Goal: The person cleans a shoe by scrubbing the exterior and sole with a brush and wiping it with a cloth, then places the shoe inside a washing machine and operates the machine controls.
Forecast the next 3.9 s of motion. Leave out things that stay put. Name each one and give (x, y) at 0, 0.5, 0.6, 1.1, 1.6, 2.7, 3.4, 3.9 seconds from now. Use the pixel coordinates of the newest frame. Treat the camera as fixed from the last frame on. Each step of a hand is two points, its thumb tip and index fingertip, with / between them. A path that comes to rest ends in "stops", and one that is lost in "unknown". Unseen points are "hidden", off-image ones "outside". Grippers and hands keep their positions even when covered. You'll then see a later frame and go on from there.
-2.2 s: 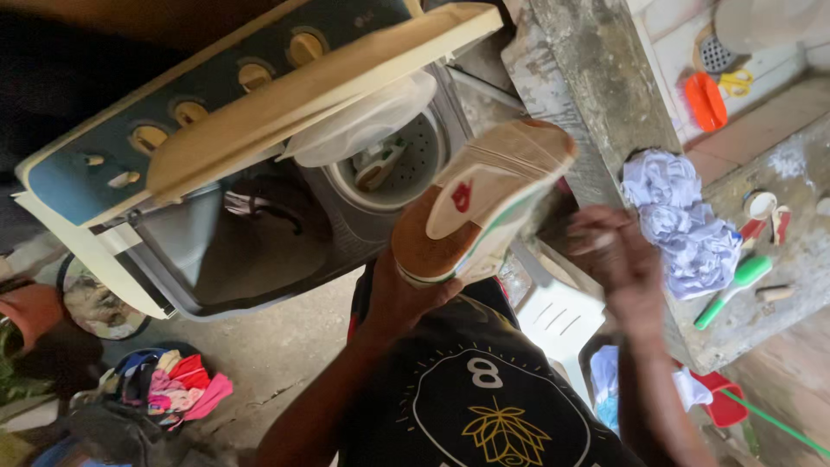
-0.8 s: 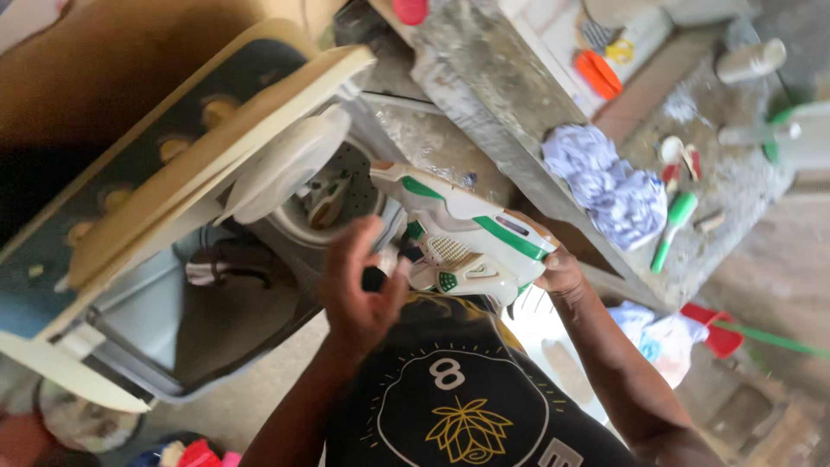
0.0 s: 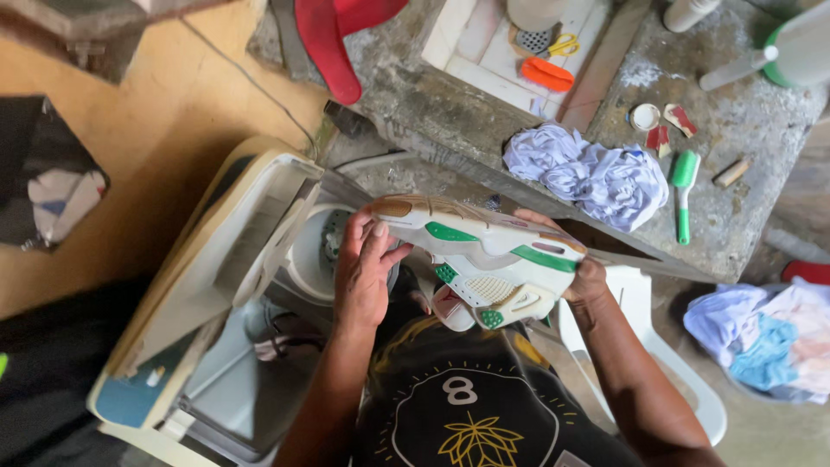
white and green sneaker: (482, 257) (463, 215) (465, 213) (468, 190) (416, 216) (442, 218) (407, 198) (399, 194)
green and white scrub brush: (683, 192) (683, 192) (683, 192) (683, 192) (650, 209) (506, 197) (484, 114) (522, 195)
left hand: (379, 226)/(381, 206) (436, 295)/(444, 284) (446, 278)/(447, 266) (447, 227)/(448, 203) (422, 248)/(424, 232) (448, 263)/(448, 243) (396, 257)/(386, 248) (334, 170)/(378, 177)
right hand: (587, 264)/(516, 213) (530, 244)/(499, 210) (527, 243)/(496, 208) (507, 271)/(501, 210) (629, 238)/(649, 222) (506, 233)/(499, 194) (481, 140)/(481, 109) (530, 222)/(520, 199)

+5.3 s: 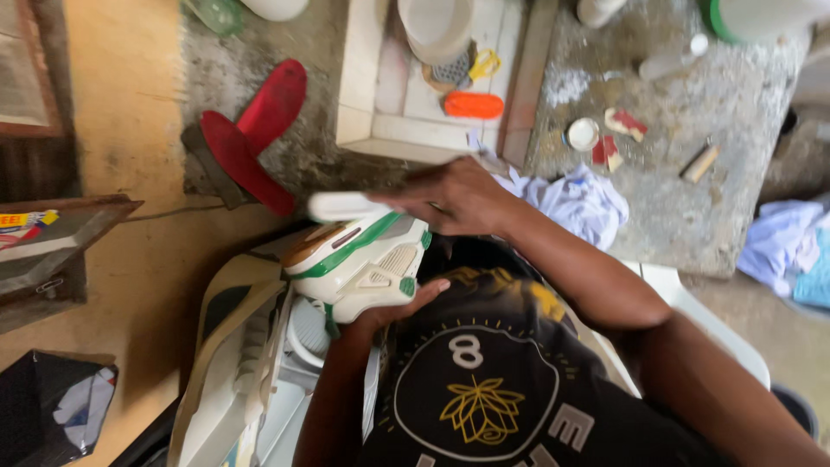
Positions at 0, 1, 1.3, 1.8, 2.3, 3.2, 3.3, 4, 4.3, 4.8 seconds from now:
white and green sneaker: (361, 262) (364, 240) (392, 249) (355, 230) (425, 210) (332, 282) (320, 278) (313, 255) (321, 261) (290, 248)
green and white scrub brush: (357, 205) (479, 163) (394, 223) (531, 174) (598, 66) stops
left hand: (435, 284)/(416, 254) (426, 271)/(407, 228) (432, 262)/(413, 225) (402, 266)/(387, 243) (422, 235)/(428, 227) (346, 285)/(360, 278) (334, 287)/(347, 276) (305, 272)/(330, 246) (329, 271)/(350, 249) (345, 291)/(360, 284)
right hand: (416, 214)/(385, 199) (503, 191)/(471, 168) (438, 225)/(398, 214) (552, 195)/(547, 171) (601, 198)/(619, 165) (334, 257)/(326, 236) (309, 256)/(310, 239) (312, 234)/(313, 205) (320, 235)/(309, 207) (275, 245)/(284, 217)

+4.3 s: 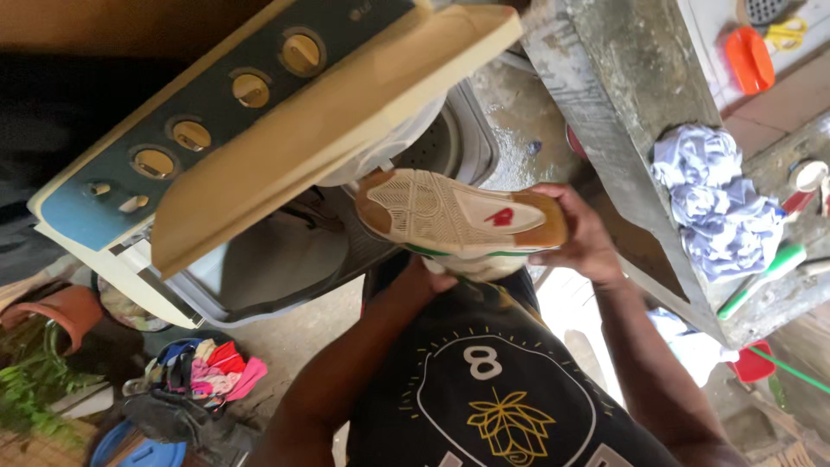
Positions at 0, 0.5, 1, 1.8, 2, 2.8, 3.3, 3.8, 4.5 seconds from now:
white and green sneaker: (460, 223) (447, 177) (415, 166) (417, 158) (412, 156) hidden hidden hidden hidden
round white perforated inner lid: (385, 147) (385, 147) (385, 147) hidden hidden hidden hidden hidden (442, 158)
left hand: (438, 213)/(475, 213) (414, 220)/(432, 227) (394, 196)/(369, 177) (403, 165)/(389, 147) (372, 128)/(360, 111) (323, 175)/(319, 163) (330, 187)/(328, 179) (413, 173)/(410, 166) (464, 221)/(466, 192)
right hand: (530, 261)/(531, 192) (440, 164)/(469, 129) (382, 123)/(373, 78) (386, 133)/(381, 103) (388, 129)/(385, 102) (392, 134)/(390, 117) (426, 159)/(427, 146) (414, 131)/(413, 119) (491, 247)/(492, 238)

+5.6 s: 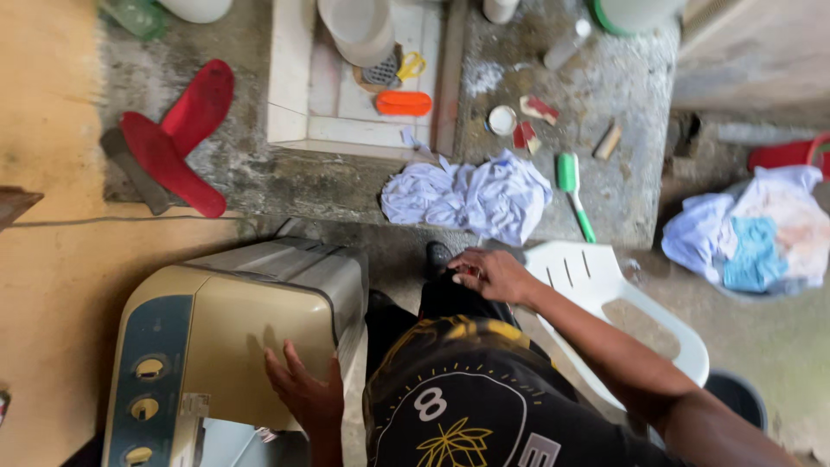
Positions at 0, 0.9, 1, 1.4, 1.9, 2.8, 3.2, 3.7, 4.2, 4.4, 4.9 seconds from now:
crumpled pale lavender cloth: (469, 197) (469, 197) (469, 197) (469, 197) (469, 197) (469, 197) (469, 197) (445, 237) (439, 262) (431, 255) (628, 335)
beige washing machine lid: (259, 350) (232, 449) stops
cream washing machine timer knob: (149, 368) outside outside outside outside stops
left hand: (335, 357)/(287, 343) (183, 436)/(180, 453) (192, 442)/(190, 455) (192, 438)/(200, 444) (227, 402)/(217, 412) (165, 460)/(181, 457) (270, 277)/(268, 272) (259, 224)/(270, 236) (252, 218)/(262, 236) (247, 225)/(258, 239) (239, 225)/(250, 241)
right hand: (458, 279)/(453, 268) (435, 250)/(435, 229) (447, 254)/(451, 238) (459, 243)/(471, 234) (471, 252)/(479, 236) (459, 251)/(467, 240) (455, 252)/(464, 238) (454, 277)/(447, 238) (459, 298)/(441, 265) (421, 293)/(387, 257) (653, 372)/(609, 320)

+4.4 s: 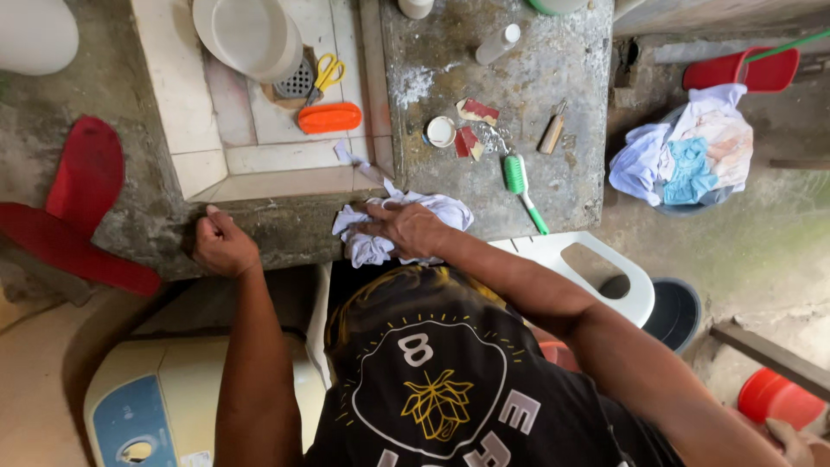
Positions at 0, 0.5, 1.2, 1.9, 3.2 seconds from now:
crumpled pale lavender cloth: (402, 227) (590, 259) (736, 96) (578, 113) (578, 113)
left hand: (211, 210)/(226, 226) (202, 209)/(217, 227) (194, 210)/(211, 233) (210, 192)/(219, 212) (241, 202)/(246, 217)
right hand: (391, 260)/(353, 227) (608, 280)/(562, 240) (717, 125)/(722, 101) (558, 151)/(560, 145) (407, 191)/(407, 218)

